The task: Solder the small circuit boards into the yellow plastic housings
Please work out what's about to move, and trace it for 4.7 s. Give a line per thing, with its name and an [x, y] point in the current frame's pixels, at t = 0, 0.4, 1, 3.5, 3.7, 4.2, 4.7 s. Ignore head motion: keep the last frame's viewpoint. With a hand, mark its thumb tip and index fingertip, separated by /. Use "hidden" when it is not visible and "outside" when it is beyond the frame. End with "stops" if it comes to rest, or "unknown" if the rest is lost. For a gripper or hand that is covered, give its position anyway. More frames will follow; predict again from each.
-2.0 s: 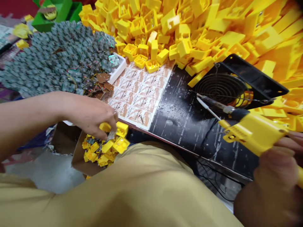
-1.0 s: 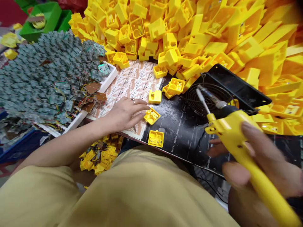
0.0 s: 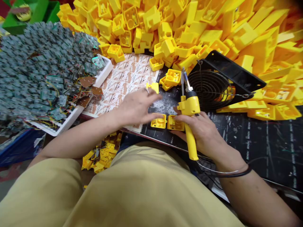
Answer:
yellow soldering gun: [190, 108] [189, 108] [168, 107] [181, 138] [177, 137] [178, 135] [183, 132]
yellow plastic housing: [176, 124] [175, 123] [157, 120] [180, 121] stops
yellow plastic housing: [159, 121] [160, 119] [143, 117] [163, 119] stops
yellow plastic housing: [152, 88] [147, 105] hidden [151, 117] stops
left hand: [161, 115]/[160, 97] [151, 99]/[146, 102] [142, 125]/[151, 109] [141, 118]/[141, 119] stops
right hand: [175, 129]/[175, 119] [173, 131]/[173, 119] [160, 128]/[157, 117] [183, 148]/[185, 134] [180, 146]/[182, 139] [180, 147]/[186, 146] [185, 144]/[187, 134]

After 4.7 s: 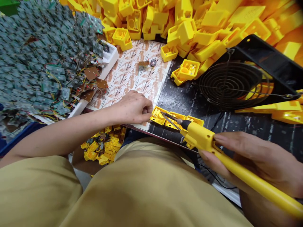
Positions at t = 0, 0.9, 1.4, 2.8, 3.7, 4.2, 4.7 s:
yellow soldering gun: [200, 137] [202, 135] [201, 131] [227, 116] [238, 119] hidden hidden
left hand: [147, 114]/[147, 116] [148, 115]/[146, 116] [149, 108]/[151, 109] [150, 68]/[150, 68] [161, 113]/[160, 115] [163, 114]/[159, 117] [165, 116]/[161, 116]
right hand: [202, 149]/[206, 140] [209, 150]/[212, 146] [204, 141]/[217, 126] [212, 132]/[257, 112] [196, 140]/[200, 131] unknown

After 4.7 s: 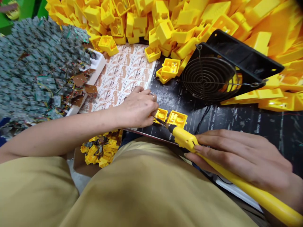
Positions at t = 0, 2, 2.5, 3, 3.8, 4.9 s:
yellow soldering gun: hidden [196, 132] [193, 132] [228, 116] [194, 112] [199, 110]
yellow plastic housing: [170, 67] [170, 67] [170, 67] [170, 67] [170, 67] [156, 113]
left hand: [152, 115]/[148, 115] [152, 108]/[149, 111] stops

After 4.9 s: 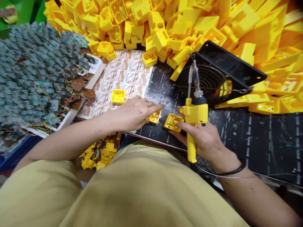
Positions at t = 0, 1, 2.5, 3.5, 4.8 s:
yellow soldering gun: [195, 114] [174, 113] [160, 95] [179, 138] [212, 124]
yellow plastic housing: [174, 122] [160, 123] [156, 118] [181, 125] [181, 125]
yellow plastic housing: [154, 116] [143, 117] [165, 120] stops
left hand: [151, 118]/[165, 108] [142, 111]/[144, 97] [108, 50]/[112, 54] [140, 117]/[140, 118] [142, 111]/[144, 111]
right hand: [174, 130]/[174, 124] [163, 130]/[161, 124] [145, 130]/[147, 114] [183, 148]/[187, 140] [259, 132]/[223, 108]

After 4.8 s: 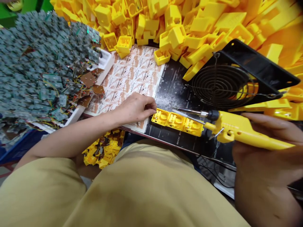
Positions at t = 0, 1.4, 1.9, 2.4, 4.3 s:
yellow soldering gun: [233, 128] hidden hidden [226, 115] hidden
small green circuit board: hidden hidden hidden [149, 43] [141, 84]
left hand: [152, 111]/[154, 111] [156, 112]/[156, 113] [86, 78]/[85, 77] [142, 52]/[147, 34] [160, 111]/[158, 112]

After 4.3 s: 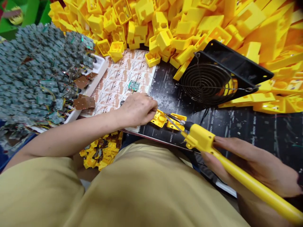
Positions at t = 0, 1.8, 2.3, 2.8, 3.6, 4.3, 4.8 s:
yellow soldering gun: hidden [191, 143] [193, 142] [215, 119] [183, 104] [202, 121] [219, 135]
yellow plastic housing: [177, 122] [177, 122] [177, 122] [177, 122] [161, 119] [167, 121] [167, 121]
yellow plastic housing: [159, 119] [159, 119] [159, 119] [161, 119] [147, 115] [151, 118] [149, 114]
small green circuit board: [134, 86] [134, 86] [134, 86] [134, 86] [130, 107] [127, 100] [127, 100]
left hand: [153, 111]/[151, 112] [152, 117]/[149, 119] [153, 118]/[150, 117] [151, 116]/[150, 115] [136, 94]/[140, 95] [152, 114]/[152, 114] [145, 96]/[141, 102]

